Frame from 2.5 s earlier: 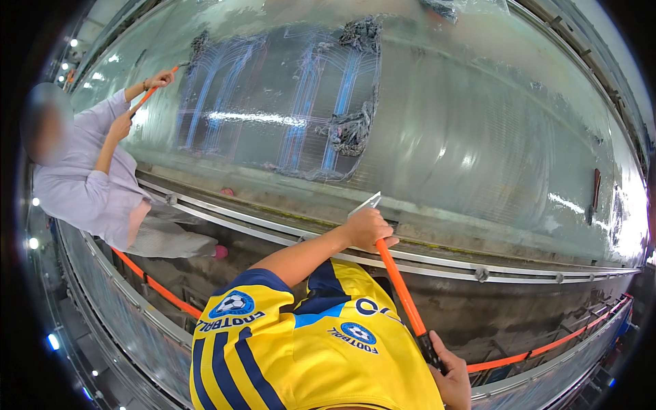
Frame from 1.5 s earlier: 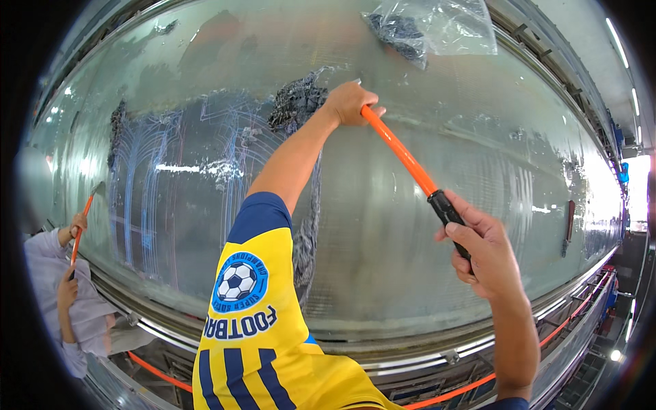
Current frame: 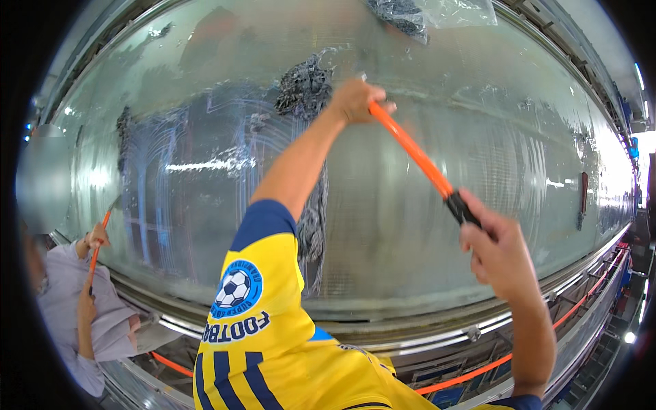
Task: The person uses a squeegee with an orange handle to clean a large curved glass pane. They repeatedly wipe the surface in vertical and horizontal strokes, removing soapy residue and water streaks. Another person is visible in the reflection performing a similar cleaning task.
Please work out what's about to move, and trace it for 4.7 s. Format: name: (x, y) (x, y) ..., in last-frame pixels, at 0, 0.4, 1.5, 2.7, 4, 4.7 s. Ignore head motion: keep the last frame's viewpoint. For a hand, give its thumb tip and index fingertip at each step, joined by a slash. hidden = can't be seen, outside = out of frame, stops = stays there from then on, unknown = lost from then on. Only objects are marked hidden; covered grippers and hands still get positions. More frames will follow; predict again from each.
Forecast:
orange-handled scraper with black grip: (415, 154) (391, 369) (414, 194) (398, 173) (380, 272) (394, 333)
left hand: (393, 110)/(369, 106) (383, 327)/(361, 323) (395, 144)/(372, 140) (377, 126)/(351, 122) (367, 212)/(341, 209) (383, 292)/(364, 285)
right hand: (471, 226)/(464, 192) outside/(433, 402) (457, 285)/(456, 247) (447, 277)/(445, 228) (419, 376)/(427, 339) (422, 402)/(426, 374)

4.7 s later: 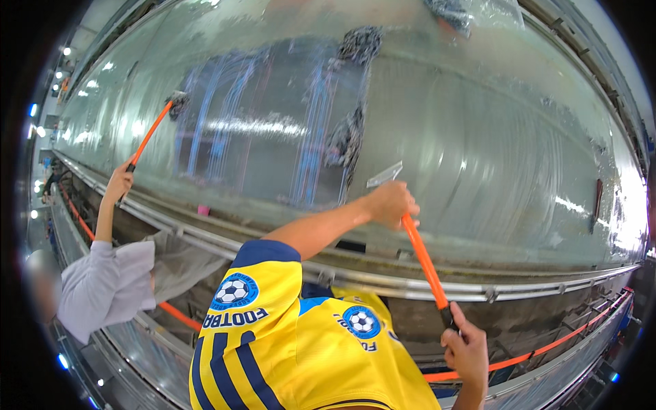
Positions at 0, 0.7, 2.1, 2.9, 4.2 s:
orange-handled scraper with black grip: (424, 258) (404, 226) (385, 278) (415, 93) (405, 100)
left hand: (415, 224)/(400, 214) (397, 185)/(377, 181) (379, 230)/(358, 225) (402, 71)/(383, 68) (401, 81)/(377, 73)
right hand: (447, 336)/(452, 308) (438, 312)/(444, 277) (410, 358)/(421, 329) (449, 133)/(448, 118) (429, 147)/(430, 128)

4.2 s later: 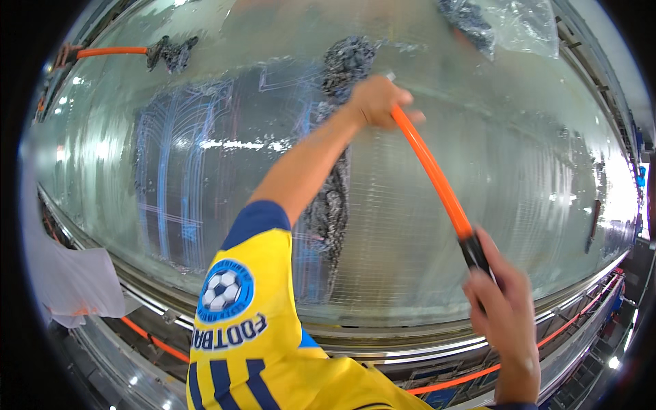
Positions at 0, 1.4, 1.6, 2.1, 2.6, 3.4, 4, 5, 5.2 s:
orange-handled scraper with black grip: (435, 172) (419, 252) (417, 132) (403, 361) (373, 362) (431, 221) (361, 374) (391, 340) (351, 386)
left hand: (417, 122)/(385, 111) (409, 192)/(376, 177) (406, 93)/(375, 85) (402, 312)/(378, 301) (374, 310)/(345, 299) (418, 165)/(389, 151) (362, 324)/(335, 315) (393, 285)/(366, 273) (353, 342)/(329, 331)
right hand: (475, 280)/(473, 233) (453, 365)/(461, 322) (464, 238)/(461, 198) outside/(425, 401) outside/(402, 407) (460, 329)/(463, 286) outside outside/(413, 390) outside

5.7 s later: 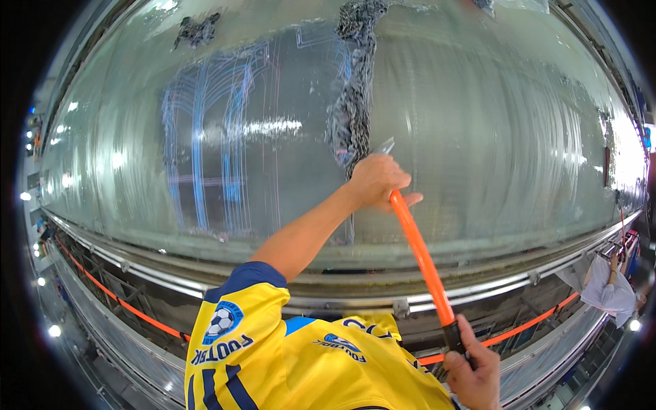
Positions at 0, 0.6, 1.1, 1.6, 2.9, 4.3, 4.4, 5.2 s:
orange-handled scraper with black grip: (423, 254) (456, 140) (402, 330) (438, 176) (230, 312) (105, 134) (108, 131) (122, 269)
left hand: (418, 196)/(385, 185) (434, 93)/(407, 84) (398, 278)/(374, 272) (424, 131)/(392, 119) (224, 341)/(224, 334) (71, 176)/(75, 172) (75, 177)/(80, 172) (91, 302)/(91, 293)
right hand: (451, 354)/(461, 317) (502, 229)/(495, 195) (425, 402)/(433, 378) (478, 287)/(485, 251) (260, 328)/(238, 319) (132, 108)/(142, 110) (134, 104)/(143, 104) (150, 229)/(162, 236)

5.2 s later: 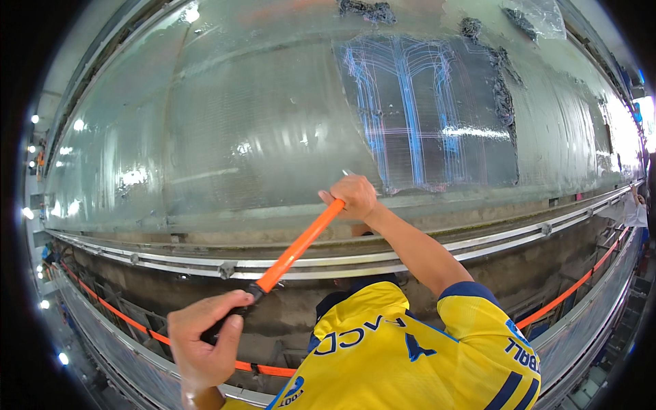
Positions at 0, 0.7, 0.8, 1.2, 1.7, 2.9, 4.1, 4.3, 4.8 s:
orange-handled scraper with black grip: (300, 245) (275, 42) (263, 60) (291, 242) (289, 178) (333, 281) (261, 164) (302, 258) (328, 216)
left hand: (234, 319)/(239, 296) (225, 59)/(228, 45) (217, 84)/(217, 67) (220, 307)/(217, 274) (192, 225)/(200, 186) (289, 371)/(289, 345) (194, 224)/(187, 187) (243, 335)/(236, 301) (256, 294)/(262, 238)
right hand: (322, 194)/(344, 201) (289, 37)/(292, 39) (282, 50)/(286, 52) (316, 192)/(336, 198) (321, 143)/(341, 154) (338, 219)/(360, 222) (284, 131)/(299, 134) (320, 206)/(341, 208) (343, 173)/(363, 182)

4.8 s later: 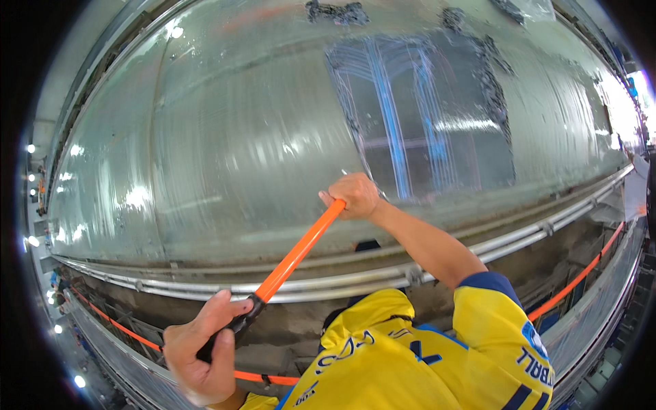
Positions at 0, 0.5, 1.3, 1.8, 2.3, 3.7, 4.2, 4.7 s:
orange-handled scraper with black grip: (300, 250) (233, 66) (325, 299) (303, 216) (251, 60) (298, 130) (294, 50) (301, 278)
left hand: (228, 341)/(224, 293) (140, 60)/(146, 40) (279, 383)/(273, 359) (219, 309)/(220, 251) (205, 60)/(216, 38) (193, 147)/(212, 108) (253, 72)/(259, 64) (258, 367)/(258, 348)
right hand: (320, 195)/(343, 201) (271, 62)/(285, 69) (339, 238)/(358, 236) (323, 176)/(342, 181) (295, 48)/(300, 49) (321, 110)/(340, 115) (303, 41)/(314, 40) (317, 219)/(330, 217)

